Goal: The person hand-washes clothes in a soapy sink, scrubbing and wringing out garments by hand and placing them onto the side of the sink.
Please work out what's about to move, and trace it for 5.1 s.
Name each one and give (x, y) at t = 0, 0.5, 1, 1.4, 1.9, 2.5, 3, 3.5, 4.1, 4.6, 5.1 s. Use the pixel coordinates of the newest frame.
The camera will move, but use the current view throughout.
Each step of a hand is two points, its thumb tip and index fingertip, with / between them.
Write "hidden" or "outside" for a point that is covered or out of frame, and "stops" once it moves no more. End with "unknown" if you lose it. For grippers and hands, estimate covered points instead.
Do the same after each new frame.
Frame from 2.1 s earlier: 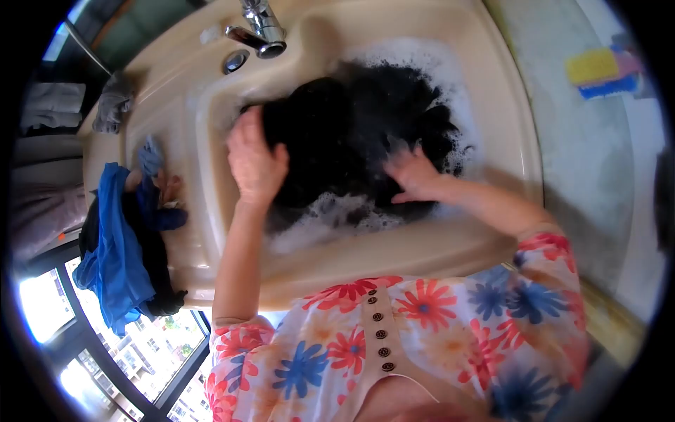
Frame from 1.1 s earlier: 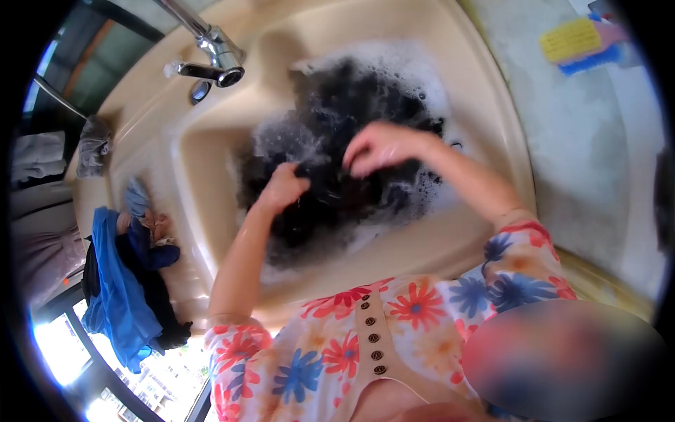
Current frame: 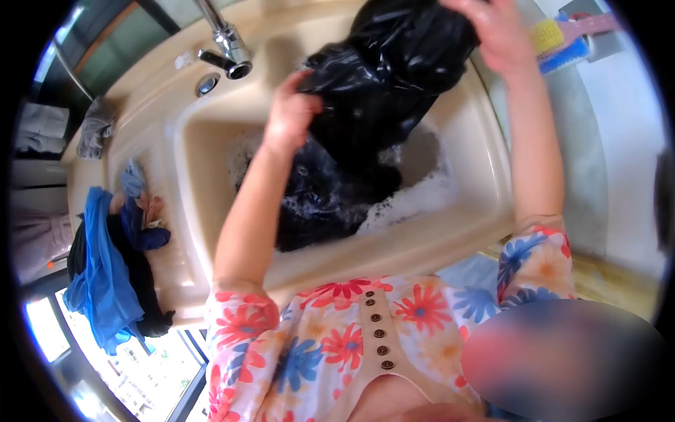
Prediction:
long black garment: (380, 84) (339, 129) (323, 121) (336, 141) (345, 151) (337, 139) (346, 137) (345, 154) (346, 100) (336, 146) (323, 124)
left hand: (320, 105)/(319, 74) (335, 161)/(326, 133) (299, 114)/(319, 115) (298, 107)/(296, 109) (340, 121)/(335, 123) (275, 124)/(281, 121) (287, 104)/(303, 113) (325, 115)/(324, 122) (216, 129)/(215, 113) (260, 159)/(265, 149) (198, 133)/(204, 122)
right hand: (445, 1)/outside (366, 145)/(369, 112) (320, 145)/(330, 132) (368, 104)/(371, 92) (368, 124)/(373, 122) (383, 81)/(385, 79) (381, 94)/(383, 95) (355, 102)/(363, 103) (422, 33)/(415, 36) (394, 82)/(392, 83) (422, 67)/(419, 61)

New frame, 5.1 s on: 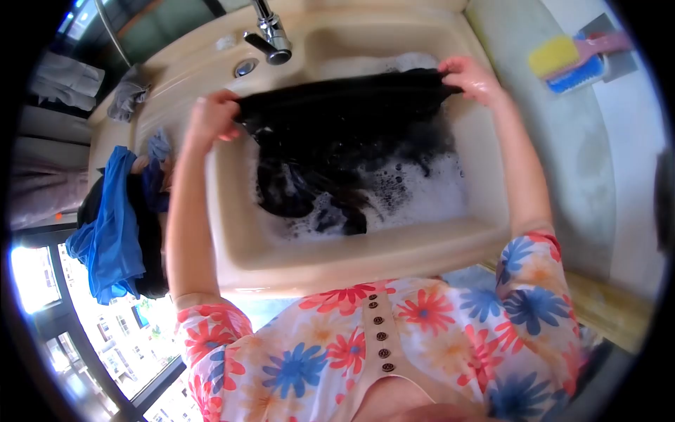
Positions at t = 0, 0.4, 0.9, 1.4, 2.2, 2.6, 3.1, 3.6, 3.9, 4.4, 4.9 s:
long black garment: (346, 116) (351, 135) (318, 120) (282, 114) (347, 172) (295, 48) (147, 149) (325, 152) (285, 143) (300, 145) (309, 154)
left hand: (231, 107)/(238, 99) (324, 155)/(323, 149) (162, 96)/(169, 89) (77, 70)/(93, 51) (328, 139)/(327, 134) unknown
right hand: (443, 76)/(441, 71) (388, 133)/(386, 126) (466, 51)/(454, 41) outside (350, 184)/(344, 168) (343, 121)/(332, 50) (380, 173)/(371, 154) (399, 153)/(391, 143) (428, 73)/(402, 41) (347, 60)/outside (343, 96)/(300, 39)

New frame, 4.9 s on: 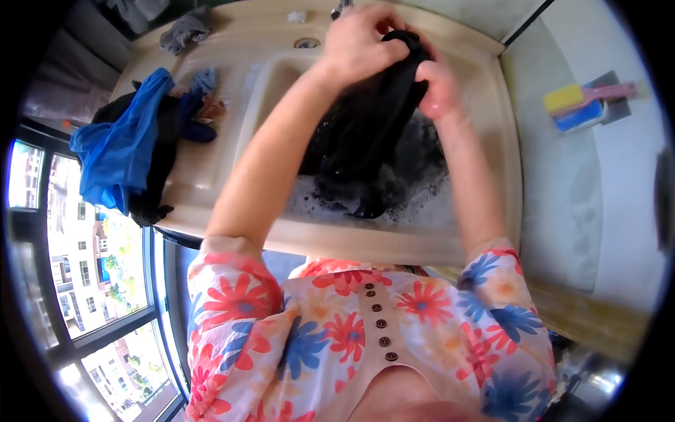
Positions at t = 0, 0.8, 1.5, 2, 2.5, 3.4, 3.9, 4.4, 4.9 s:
long black garment: (374, 111) (370, 158) (398, 123) (409, 116) (439, 109) (392, 92) (432, 134) (404, 135) (408, 137)
left hand: (403, 38)/(406, 27) (363, 113)/(386, 118) (401, 160)/(400, 148) (392, 80)/(433, 93) (415, 105)/(455, 121) (382, 59)/(396, 62) (416, 148)/(435, 150) (394, 167)/(381, 119) (381, 146)/(402, 148)
right hand: (416, 75)/(394, 26) (417, 179)/(399, 126) (399, 99)/(400, 100) (483, 90)/(458, 88) (482, 59)/(462, 53) (437, 133)/(396, 159) (462, 99)/(430, 88) (407, 109)/(415, 98) (445, 74)/(416, 60)

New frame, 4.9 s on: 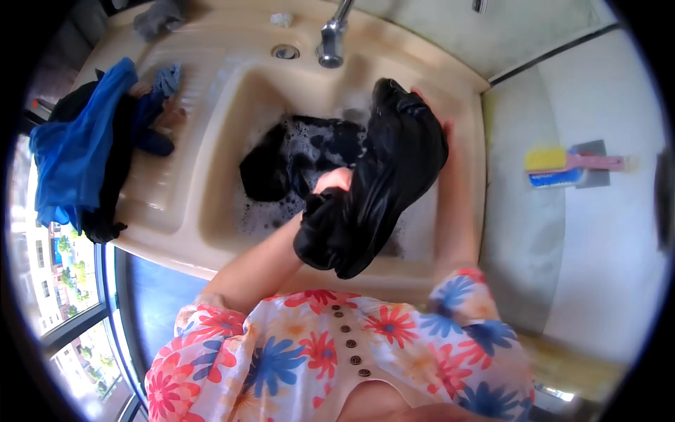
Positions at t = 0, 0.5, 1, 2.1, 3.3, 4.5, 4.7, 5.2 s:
long black garment: (380, 179) (395, 186) (386, 186) (391, 130) (327, 150) (72, 100) stops
black shorts with white lining: (290, 158) (290, 158) (290, 158) (290, 158) (290, 158) (332, 179) (334, 188) (350, 189)
left hand: (351, 188)/(372, 193) (363, 194)/(383, 167) (343, 206)/(368, 165) (331, 114)/(323, 97) (265, 148)/(270, 103) (289, 152)/(290, 121) (324, 174)/(317, 145) (329, 133)/(345, 140)
right hand: (431, 118)/(402, 94) (456, 99)/(436, 94) (406, 164)/(396, 149) (428, 153)/(445, 137) (363, 146)/(356, 141) (390, 167)/(394, 158) (362, 184)/(365, 168) (312, 167)/(322, 164)

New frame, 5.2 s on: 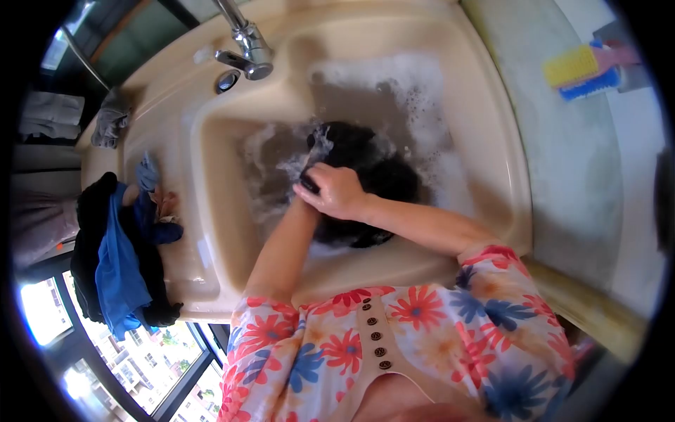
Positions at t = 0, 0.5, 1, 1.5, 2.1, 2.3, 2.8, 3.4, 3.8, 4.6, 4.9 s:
black shorts with white lining: (359, 179) (348, 175) (346, 172) (355, 159) (350, 149) (353, 142) (341, 162) (346, 159) (354, 158) (364, 174) (347, 140)
left hand: (311, 133)/(331, 131) (307, 188)/(296, 153) (280, 165)/(288, 150) (274, 167)/(276, 150) (246, 149)/(249, 132) (317, 158)/(297, 153) (282, 124)/(310, 119) (286, 119)/(311, 119) (299, 117)/(312, 115) (326, 143)/(338, 142) (251, 144)/(231, 124)
right hand: (301, 186)/(312, 175) (392, 163)/(393, 139) (411, 142)/(399, 132) (425, 113)/(424, 110) (440, 75)/(438, 67) (372, 111)/(386, 95) (308, 170)/(312, 160) (344, 115)/(355, 101) (332, 111)/(340, 106) (346, 143)/(342, 131) (421, 89)/(436, 70)

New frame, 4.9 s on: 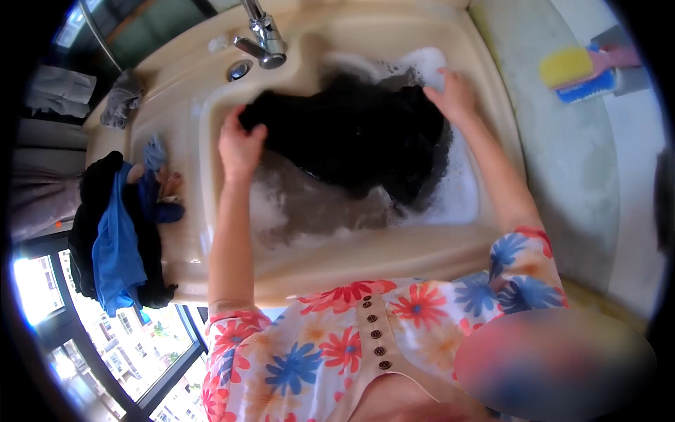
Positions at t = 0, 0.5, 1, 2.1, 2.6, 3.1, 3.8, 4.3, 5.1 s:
black shorts with white lining: (353, 132) (351, 135) (356, 133) (347, 144) (334, 147) (330, 98) (357, 148) (347, 146) (339, 173)
left hand: (260, 130)/(242, 109) (331, 179)/(332, 170) (297, 119)/(304, 120) (308, 169)/(302, 164) (202, 124)/(209, 118) unknown
right hand: (427, 89)/(442, 71) (424, 146)/(404, 139) (425, 74)/(423, 68) (403, 140)/(403, 134) (471, 70)/(463, 66) unknown

